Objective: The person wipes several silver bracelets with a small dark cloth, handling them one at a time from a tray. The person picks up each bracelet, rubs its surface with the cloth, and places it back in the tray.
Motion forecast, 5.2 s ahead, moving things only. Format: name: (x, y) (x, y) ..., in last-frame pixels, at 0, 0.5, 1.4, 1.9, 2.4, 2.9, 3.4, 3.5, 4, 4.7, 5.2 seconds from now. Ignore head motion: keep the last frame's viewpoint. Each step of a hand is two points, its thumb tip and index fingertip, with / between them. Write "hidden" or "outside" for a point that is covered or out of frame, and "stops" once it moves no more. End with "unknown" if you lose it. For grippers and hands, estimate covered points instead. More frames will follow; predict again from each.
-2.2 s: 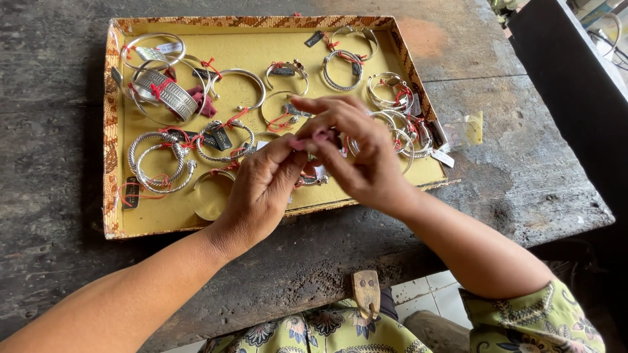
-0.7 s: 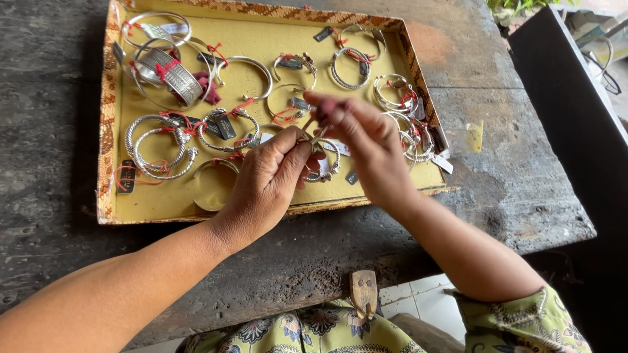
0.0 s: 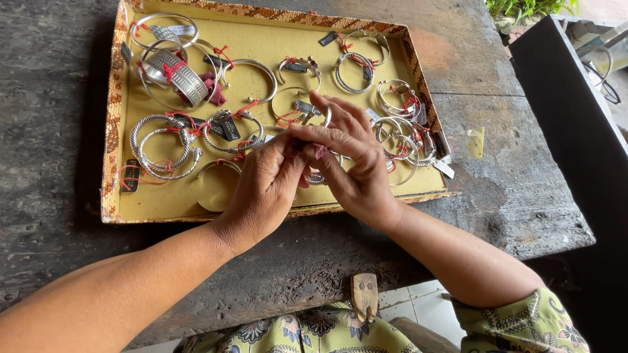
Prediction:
open silver cuff bracelet: (314, 132) (322, 131) (328, 144) (326, 129) (319, 142) (320, 140) (315, 128) (316, 141) (316, 136) (308, 132) (306, 134)
small maroon polishing cloth: (312, 150) (320, 134) (345, 121) (330, 136) (340, 121) (334, 119) (318, 129) (323, 121) (313, 121) (308, 137) (310, 128)
left hand: (307, 147)/(319, 149) (315, 144)/(330, 136) (313, 156)/(326, 150) (316, 145)/(336, 135) (316, 151)/(329, 139) (318, 154)/(326, 158) (309, 145)/(317, 150) (313, 148)/(316, 157) (309, 142)/(310, 156) (303, 139)/(315, 142) (305, 141)/(315, 146)
right hand: (312, 150)/(296, 128) (326, 139)/(317, 92) (354, 116)/(321, 104) (321, 147)/(316, 98) (331, 133)/(316, 105) (341, 125)/(324, 103) (318, 147)/(309, 117) (331, 130)/(314, 107) (326, 130)/(312, 106) (309, 140)/(296, 117) (310, 138)/(298, 117)

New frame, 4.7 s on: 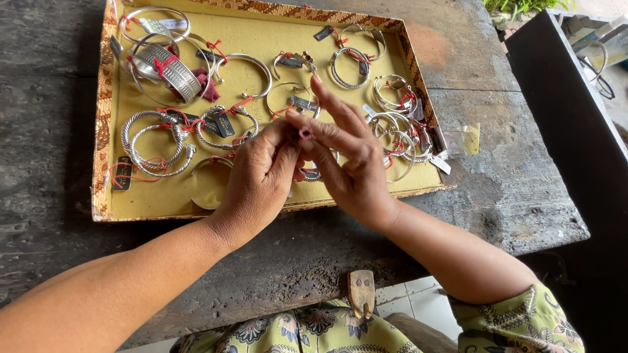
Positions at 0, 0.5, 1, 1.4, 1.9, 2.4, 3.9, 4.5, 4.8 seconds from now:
small maroon polishing cloth: (305, 133) (307, 124) (311, 115) (315, 116) (317, 113) (324, 112) (311, 132) (328, 106) (313, 123)
left hand: (300, 135)/(312, 138) (302, 137)/(312, 142) (304, 141)/(302, 159) (306, 141)/(301, 163) (305, 142)/(301, 162) (307, 144)/(305, 165) (308, 141)/(315, 149) (308, 143)/(309, 162) (305, 142)/(312, 150)
right hand: (307, 136)/(293, 112) (307, 134)/(295, 112) (316, 125)/(298, 115) (322, 124)/(305, 109) (325, 117)/(299, 107) (327, 120)/(310, 103) (306, 143)/(294, 116) (336, 118)/(317, 96) (314, 137)/(302, 114)

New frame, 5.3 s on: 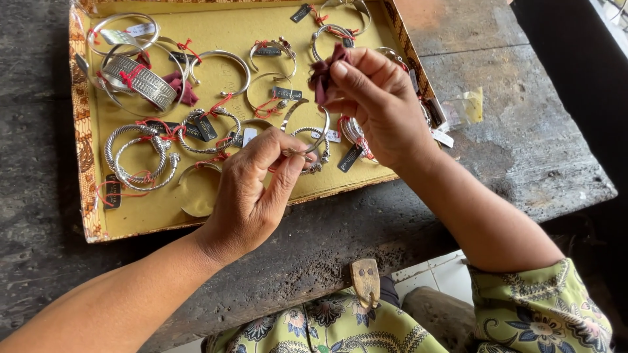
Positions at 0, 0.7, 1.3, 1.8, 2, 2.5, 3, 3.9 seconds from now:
open silver cuff bracelet: (306, 130) (325, 147) (301, 123) (303, 136) (296, 128) (308, 122) (310, 138) (313, 135)
small maroon polishing cloth: (328, 74) (297, 119) (313, 90) (300, 93) (303, 94) (299, 100) (306, 113) (312, 106)
left hand: (299, 155)/(305, 159) (310, 166)/(318, 168) (291, 145)/(309, 154) (324, 166)/(314, 107) (319, 161)/(303, 98) (323, 156)/(312, 110) (335, 175)/(309, 114) (337, 175)/(312, 109)
right hand: (336, 73)/(327, 70) (303, 129)/(307, 116) (310, 85)/(311, 86) (302, 97)/(306, 86) (295, 90)/(308, 94) (294, 105)/(310, 100) (302, 112)/(319, 111) (307, 105)/(332, 107)

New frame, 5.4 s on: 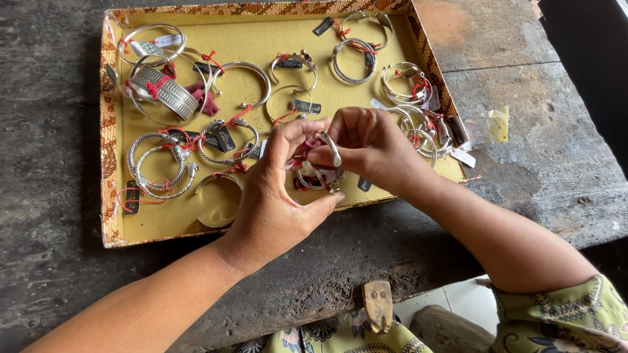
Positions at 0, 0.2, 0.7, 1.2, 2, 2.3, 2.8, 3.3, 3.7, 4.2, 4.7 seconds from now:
open silver cuff bracelet: (324, 159) (310, 151) (315, 151) (318, 154) (325, 157) (323, 156) (321, 153) (322, 157) (319, 154) (321, 153) (346, 174)
small maroon polishing cloth: (310, 151) (337, 132) (312, 137) (303, 168) (311, 145) (309, 149) (310, 141) (311, 146) (303, 149) (304, 150) (317, 186)
left hand: (339, 197)/(320, 128) (328, 182)/(304, 114) (332, 195)/(312, 121) (330, 188)/(312, 124) (331, 197)/(323, 126) (332, 197)/(319, 126) (334, 198)/(319, 123) (333, 200)/(322, 125) (329, 192)/(316, 120) (327, 189)/(315, 119) (321, 197)/(345, 145)
right hand: (311, 157)/(328, 150) (333, 137)/(347, 134) (310, 139)/(329, 136) (309, 185)/(317, 178) (311, 148)/(330, 144) (311, 161)/(328, 157) (307, 145)/(331, 140) (309, 149)/(326, 145) (305, 153)/(319, 153) (307, 150)/(324, 151) (319, 183)/(319, 181)

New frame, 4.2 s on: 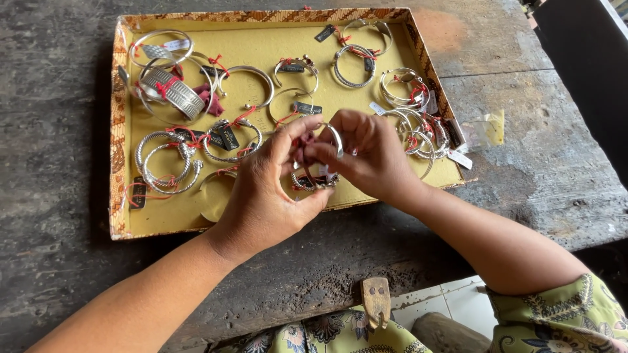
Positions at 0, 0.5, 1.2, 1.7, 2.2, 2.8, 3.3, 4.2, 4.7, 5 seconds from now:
open silver cuff bracelet: (323, 152) (347, 172) (328, 150) (351, 175) (324, 142) (315, 131) (305, 136) (307, 148) stops
small maroon polishing cloth: (306, 149) (319, 184) (303, 159) (311, 146) (320, 131) (326, 114) (333, 113) (309, 115) (312, 124) (309, 122)
left hand: (328, 187)/(318, 119) (322, 195)/(346, 143) (324, 187)/(322, 118) (329, 171)/(356, 163) (323, 151)/(315, 93) (321, 146)/(314, 120) (293, 131)/(302, 114) (309, 154)/(316, 132) (312, 155)/(318, 137) (308, 162)/(319, 141)
right hand: (310, 149)/(325, 151) (320, 182)/(321, 179) (299, 164)/(314, 169) (323, 174)/(316, 155) (324, 134)/(329, 138) (330, 123)/(332, 126) (340, 115)/(342, 108) (311, 107)/(305, 104) (297, 134)/(301, 124) (304, 128)/(312, 120)

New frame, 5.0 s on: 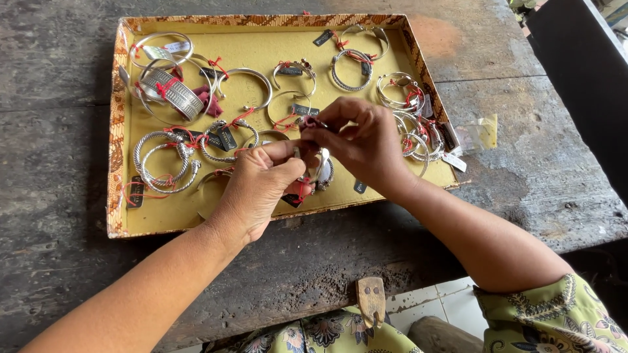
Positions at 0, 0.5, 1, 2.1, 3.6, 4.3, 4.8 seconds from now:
open silver cuff bracelet: (309, 150) (337, 154) (340, 160) (307, 138) (294, 116) (300, 186) (276, 198)
small maroon polishing cloth: (309, 127) (338, 116) (342, 118) (310, 149) (343, 145) (315, 209) (280, 221)
left hand: (308, 167)/(319, 146) (306, 153)/(330, 139) (322, 159)/(349, 148) (292, 153)/(320, 130) (266, 111)/(272, 48) (286, 161)/(312, 155) (265, 177)/(268, 176)
right hand: (305, 133)/(313, 125) (346, 108)/(338, 100) (364, 108)/(345, 95) (300, 150)/(300, 143) (311, 159)/(312, 149) (300, 218)/(318, 202) (283, 211)/(281, 205)

